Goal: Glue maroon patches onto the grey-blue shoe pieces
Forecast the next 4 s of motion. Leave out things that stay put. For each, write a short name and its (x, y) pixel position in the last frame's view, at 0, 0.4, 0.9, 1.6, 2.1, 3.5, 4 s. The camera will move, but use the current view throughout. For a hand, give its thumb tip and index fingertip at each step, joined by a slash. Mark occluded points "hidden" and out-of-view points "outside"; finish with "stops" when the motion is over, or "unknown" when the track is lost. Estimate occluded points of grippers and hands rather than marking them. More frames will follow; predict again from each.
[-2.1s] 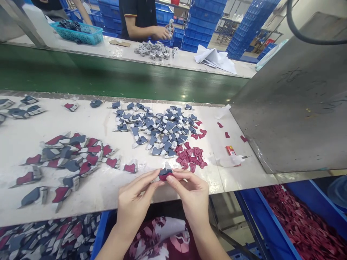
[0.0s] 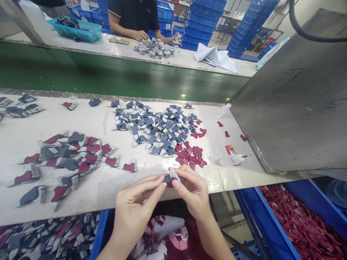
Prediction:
grey-blue shoe piece: (171, 177) (168, 173) (163, 175) (164, 186) (163, 175) hidden hidden
maroon patch: (170, 184) (170, 175) (165, 176) (164, 182) (165, 179) hidden hidden
left hand: (164, 186)/(167, 181) (161, 185)/(163, 177) (157, 181)/(161, 173) (162, 187)/(163, 180) (161, 181)/(158, 171) unknown
right hand: (173, 181)/(169, 170) (168, 178)/(164, 167) (164, 184)/(165, 166) (165, 186)/(166, 184) (167, 183)/(167, 164) (205, 166)/(207, 160) (215, 161)/(220, 155)

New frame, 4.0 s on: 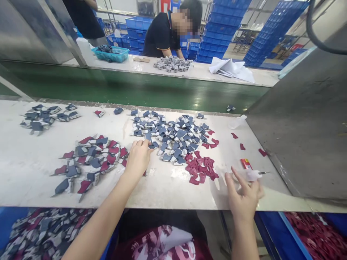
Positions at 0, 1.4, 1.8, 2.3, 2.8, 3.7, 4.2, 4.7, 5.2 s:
translucent glue bottle: (249, 176) (197, 185) (200, 187) (200, 189) (194, 186) (202, 188) (228, 183) (239, 170) (239, 170)
grey-blue shoe piece: (230, 108) (230, 108) (230, 108) (230, 108) (230, 108) (230, 108) (230, 108) (160, 99) (168, 104)
left hand: (152, 148)/(152, 145) (166, 179)/(171, 176) (167, 179)/(171, 176) (167, 179)/(171, 175) (167, 179)/(172, 176) (168, 179)/(171, 175) (169, 177)/(172, 167) (163, 99)/(155, 97) (167, 101)/(161, 100)
right hand: (227, 174)/(234, 169) (188, 180)/(189, 173) (192, 181)/(192, 174) (192, 183)/(192, 177) (186, 181)/(186, 175) (197, 180)/(193, 177) (224, 177)/(225, 176) (234, 169)/(261, 171) (216, 174)/(218, 169)

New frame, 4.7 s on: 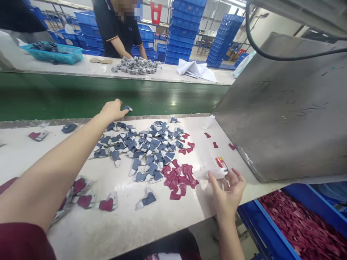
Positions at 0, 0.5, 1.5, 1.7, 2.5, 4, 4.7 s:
grey-blue shoe piece: (146, 200) (146, 200) (151, 200) (150, 202) (152, 201) (151, 210) (148, 210)
maroon patch: hidden (196, 183) (161, 205) (154, 208) (152, 208) (153, 212) (147, 218)
grey-blue shoe piece: (126, 108) (136, 116) hidden hidden hidden hidden hidden
left hand: (129, 108)/(120, 107) (132, 111)/(126, 110) (147, 209)/(146, 197) (147, 213)/(147, 198) (148, 213)/(147, 201) (147, 221)/(150, 206) (143, 221)/(146, 208)
right hand: (211, 174)/(233, 170) (196, 183)/(197, 177) (163, 206)/(162, 193) (156, 209)/(157, 206) (157, 210)/(155, 206) (149, 226)/(159, 198) (149, 220)/(143, 230)

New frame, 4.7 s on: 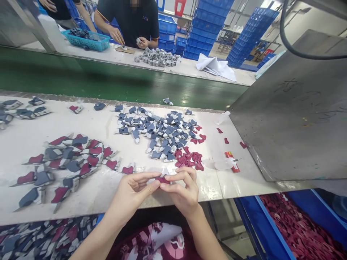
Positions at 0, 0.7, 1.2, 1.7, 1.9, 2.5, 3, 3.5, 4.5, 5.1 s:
translucent glue bottle: (223, 164) (223, 164) (223, 164) (223, 164) (223, 164) (219, 169) (222, 192) (195, 188) (181, 184) (181, 183)
grey-blue shoe piece: (163, 178) (157, 172) (133, 170) hidden hidden hidden hidden hidden hidden hidden
maroon patch: (164, 181) (161, 174) (138, 172) hidden hidden hidden hidden hidden hidden hidden
grey-blue shoe piece: (168, 101) (168, 101) (168, 101) (168, 101) (168, 101) (145, 107) (155, 176) (159, 179) (156, 176) (156, 175)
left hand: (161, 181)/(162, 175) (159, 177)/(156, 167) (134, 175)/(135, 164) (57, 107)/(62, 103) (121, 95)/(125, 92) (143, 104)/(148, 107) (160, 178)/(159, 175) (165, 187)/(152, 183) (150, 179)/(153, 166) (152, 178)/(153, 165)
right hand: (165, 183)/(162, 187) (163, 175)/(160, 165) (157, 173)/(149, 171) (233, 166)/(243, 163) (221, 163)/(231, 158) (211, 167)/(218, 159) (206, 182)/(212, 173) (184, 186)/(191, 177) (174, 182)/(177, 175) (175, 181)/(177, 174)

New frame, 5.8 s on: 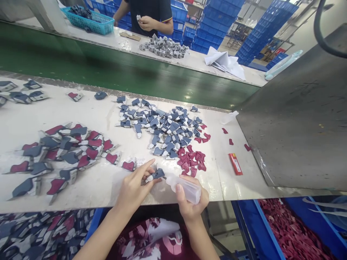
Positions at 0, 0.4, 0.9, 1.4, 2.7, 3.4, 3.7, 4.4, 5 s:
translucent glue bottle: (185, 188) (179, 186) (179, 187) (179, 187) (224, 165) stops
grey-blue shoe piece: (157, 174) (156, 175) (156, 175) (157, 175) (155, 169) (167, 169) (166, 169) (166, 169) (167, 173)
left hand: (157, 175)/(155, 161) (154, 175)/(154, 161) (154, 175)/(155, 161) (153, 175)/(154, 161) (154, 173)/(148, 164) (164, 172)/(159, 162) (164, 174)/(159, 163) (163, 175)/(158, 164) (165, 179)/(161, 167)
right hand: (178, 184)/(181, 179) (171, 183)/(174, 177) (173, 183)/(174, 177) (173, 184)/(174, 180) (206, 170)/(212, 168) (174, 171)/(175, 171) (173, 170)/(172, 172) (171, 172)/(170, 176) (171, 177)/(173, 164)

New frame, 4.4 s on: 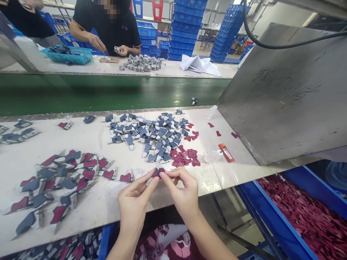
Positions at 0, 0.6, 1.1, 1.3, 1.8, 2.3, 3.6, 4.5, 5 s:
grey-blue shoe piece: (158, 172) (159, 176) (162, 177) (161, 177) (157, 176) (160, 190) (153, 179) (116, 182) hidden
maroon patch: (161, 174) (163, 177) (164, 181) (164, 180) (161, 178) (160, 186) (156, 180) (117, 188) hidden
left hand: (158, 179)/(152, 170) (159, 181)/(155, 172) (164, 184)/(158, 174) (163, 185)/(157, 174) (158, 182)/(150, 171) (156, 189)/(158, 180) (156, 183)/(153, 173) (111, 186)/(112, 177) (20, 124)/(23, 123)
right hand: (163, 174)/(163, 178) (164, 178)/(164, 166) (167, 176)/(163, 171) (167, 176)/(162, 173) (165, 174)/(157, 169) (162, 190)/(159, 185) (159, 197)/(167, 165) (126, 184)/(122, 177) (212, 158)/(222, 153)

